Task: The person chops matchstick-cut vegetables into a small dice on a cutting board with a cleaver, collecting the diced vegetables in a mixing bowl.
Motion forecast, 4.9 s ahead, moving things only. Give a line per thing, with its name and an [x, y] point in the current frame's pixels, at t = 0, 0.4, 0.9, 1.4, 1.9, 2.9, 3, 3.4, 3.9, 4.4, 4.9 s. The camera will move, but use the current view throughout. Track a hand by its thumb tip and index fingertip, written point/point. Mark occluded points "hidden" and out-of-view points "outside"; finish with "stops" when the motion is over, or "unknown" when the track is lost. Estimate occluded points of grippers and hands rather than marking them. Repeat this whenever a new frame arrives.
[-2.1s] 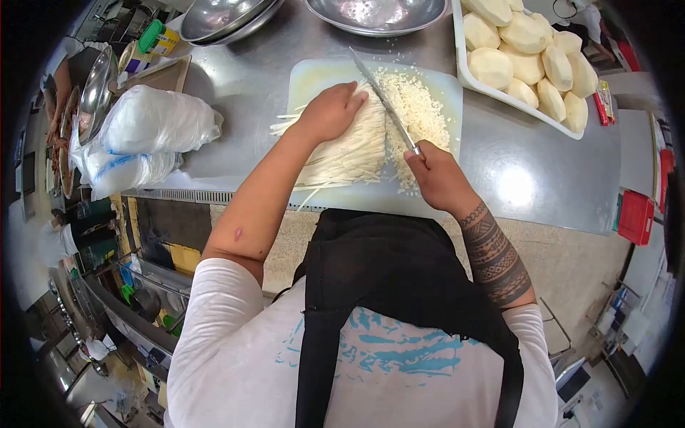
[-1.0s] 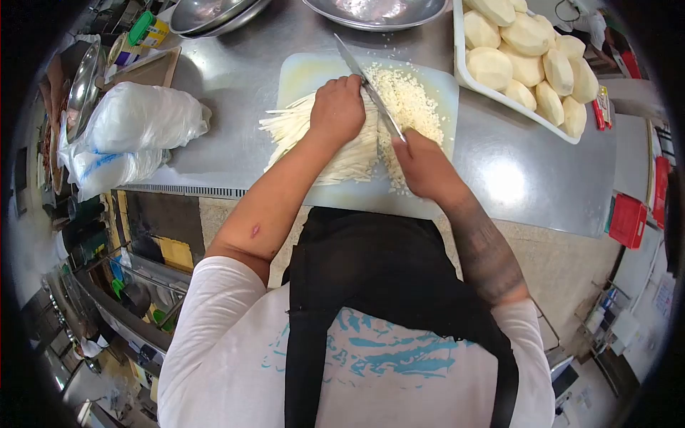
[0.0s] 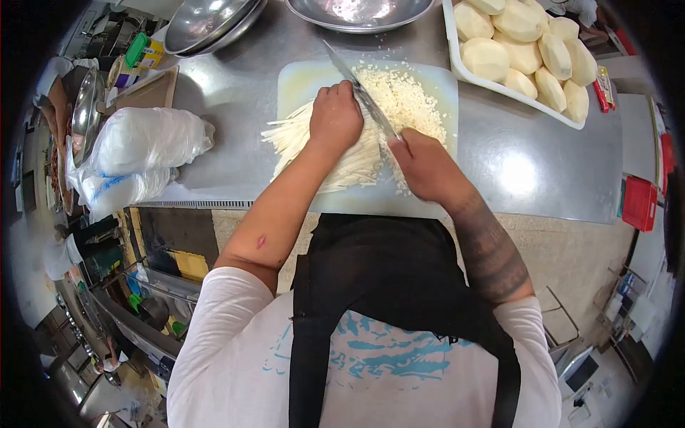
large steel kitchen knife: [367, 100] [372, 109] [367, 108] [383, 118] [393, 135] [388, 142] [386, 143] [382, 149] [382, 154] [375, 141] [372, 142]
bunch of pale vegetable matchsticks: [326, 148] [327, 146] [325, 147] [326, 147] [324, 147] [320, 144] [319, 143] [316, 139] [314, 137] stops
left hand: [350, 96]/[348, 89] [349, 99]/[348, 93] [347, 100]/[344, 94] [354, 115]/[347, 99] [379, 175]/[363, 128] [366, 166]/[362, 152] [366, 143]/[363, 129] [360, 139]/[369, 126] stops
right hand: [391, 140]/[403, 149] [395, 153]/[407, 166] [393, 151]/[404, 163] [402, 163]/[411, 170] [416, 175]/[420, 185] [404, 199]/[411, 207] [399, 198]/[407, 206] [401, 206]/[407, 207] [395, 215]/[405, 221] [387, 198]/[395, 202] [380, 200]/[387, 206]

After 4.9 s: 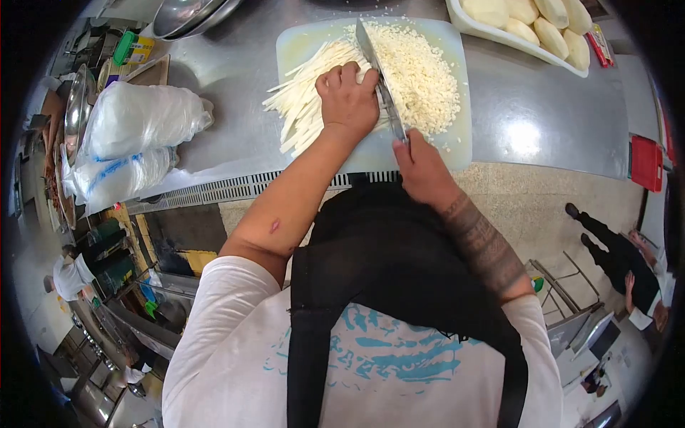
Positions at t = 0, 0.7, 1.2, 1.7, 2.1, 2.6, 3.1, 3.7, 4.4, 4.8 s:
large steel kitchen knife: [384, 88] [385, 94] [379, 90] [395, 83] [407, 70] [387, 53] [373, 51] [353, 46] [362, 52] [365, 60]
bunch of pale vegetable matchsticks: [317, 92] [315, 94] [313, 92] [338, 88] [328, 92] [339, 108] [324, 104] stops
left hand: [370, 90]/[375, 79] [367, 89]/[372, 80] [367, 89]/[373, 78] [334, 70]/[323, 53] [396, 114]/[369, 69] [339, 42]/[319, 34] [340, 54]/[339, 47] [342, 56]/[340, 48] [337, 55]/[334, 50] [335, 55]/[332, 50]
right hand: [400, 147]/[407, 155] [391, 152]/[400, 162] [383, 143]/[391, 150] [423, 133]/[429, 134] [442, 123]/[450, 132] [423, 101]/[433, 114] [414, 95]/[429, 105] [384, 76]/[399, 84] [392, 85]/[406, 94] [397, 98]/[410, 107]

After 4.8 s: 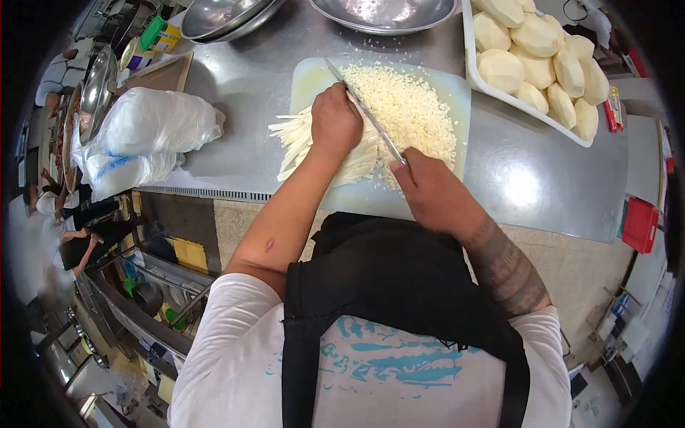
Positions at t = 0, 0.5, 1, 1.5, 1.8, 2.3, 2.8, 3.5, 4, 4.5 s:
large steel kitchen knife: [370, 117] [368, 110] [375, 121] [373, 128] [374, 132] [372, 148] [371, 158] [366, 151] [365, 162] [364, 162]
bunch of pale vegetable matchsticks: [324, 141] [325, 140] [322, 146] [317, 141] [315, 140] stops
left hand: [346, 98]/[345, 92] [344, 103]/[343, 95] [351, 113]/[345, 103] [357, 131]/[363, 119] stops
right hand: [391, 161]/[403, 167] [393, 153]/[406, 162] [394, 165]/[404, 174] [391, 182]/[401, 186] [386, 187]/[397, 194] [380, 203]/[389, 207] [375, 225]/[381, 231] [365, 203]/[373, 210] [363, 222]/[371, 225] [362, 228]/[367, 235]

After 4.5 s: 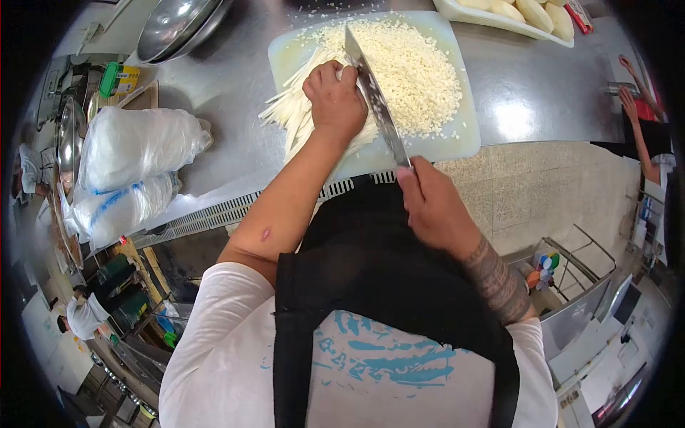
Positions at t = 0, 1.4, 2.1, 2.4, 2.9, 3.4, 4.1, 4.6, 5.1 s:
large steel kitchen knife: [378, 102] [450, 48] [448, 50] [443, 46] [370, 53] [358, 59] [346, 60] [337, 57] [340, 66]
bunch of pale vegetable matchsticks: [309, 105] [324, 101] [330, 105] [327, 103] [329, 112] [315, 111] stops
left hand: [353, 86]/[355, 73] [380, 147]/[354, 91] [423, 119]/[416, 115] [407, 102]/[400, 101] [327, 54]/[313, 52] [327, 69]/[325, 60] [325, 71]/[321, 62] stops
right hand: [400, 171]/[406, 181] [486, 103]/[491, 123] [486, 101]/[492, 119] [483, 100]/[492, 118] [414, 94]/[428, 107] [405, 99]/[424, 107] [388, 95]/[407, 105] [377, 90]/[392, 96] [383, 107]/[400, 117]

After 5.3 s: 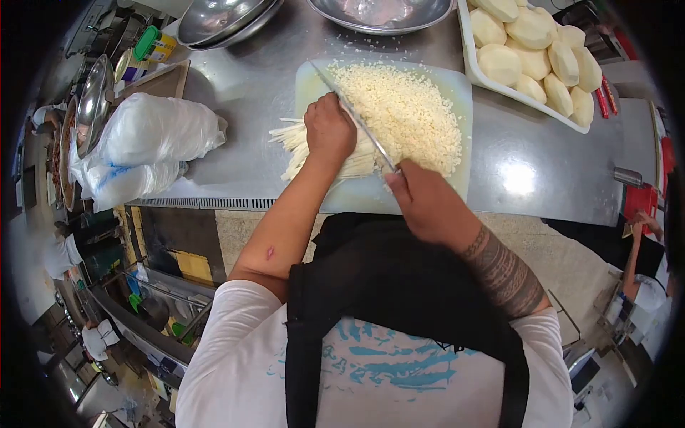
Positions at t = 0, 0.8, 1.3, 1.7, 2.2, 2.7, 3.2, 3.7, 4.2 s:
large steel kitchen knife: [358, 120] [373, 116] [375, 120] [377, 120] [371, 124] [382, 142] [370, 127] [374, 140] [374, 147]
bunch of pale vegetable matchsticks: [321, 147] [332, 148] [335, 143] [332, 142] [328, 147] [320, 141] stops
left hand: [340, 109]/[339, 103] [317, 107]/[297, 88] [359, 142]/[322, 108] [378, 167]/[353, 115] [372, 149]/[352, 117] [358, 129]/[362, 117] stops
right hand: [389, 175]/[401, 182] [400, 162]/[410, 168] [399, 163]/[406, 166] [401, 163]/[408, 168] [389, 170]/[400, 170] [404, 200]/[415, 204] [387, 172]/[399, 179] [386, 194]/[397, 201] [386, 210]/[396, 221]

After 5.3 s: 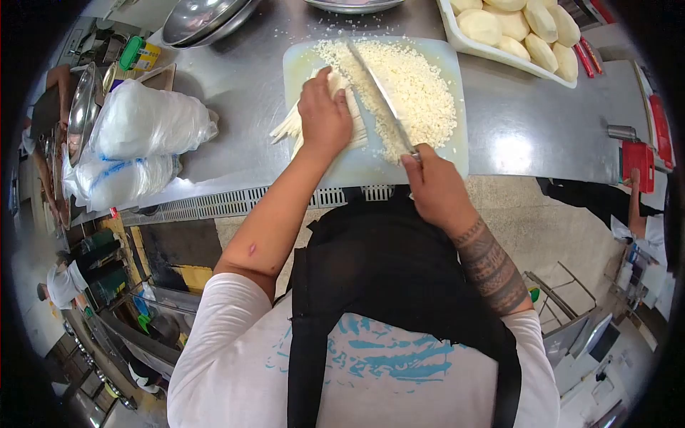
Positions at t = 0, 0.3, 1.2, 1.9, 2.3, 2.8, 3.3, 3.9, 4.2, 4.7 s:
large steel kitchen knife: [383, 102] [404, 89] [361, 88] [353, 82] [348, 88] [353, 86] [345, 88] [350, 93] [353, 94] [346, 96]
left hand: [342, 92]/[332, 71] [323, 82]/[301, 69] [336, 92]/[333, 83] [333, 93]/[329, 86] [333, 94]/[330, 87] [332, 94]/[328, 88] [327, 93]/[325, 88] [329, 99]/[324, 93] stops
right hand: [404, 154]/[415, 160] [429, 139]/[438, 145] [409, 129]/[423, 134] [395, 123]/[408, 129] [389, 133]/[402, 138] [394, 127]/[408, 134] [376, 121]/[389, 128] [385, 133]/[399, 137] [389, 139]/[401, 143] [377, 132]/[389, 133]

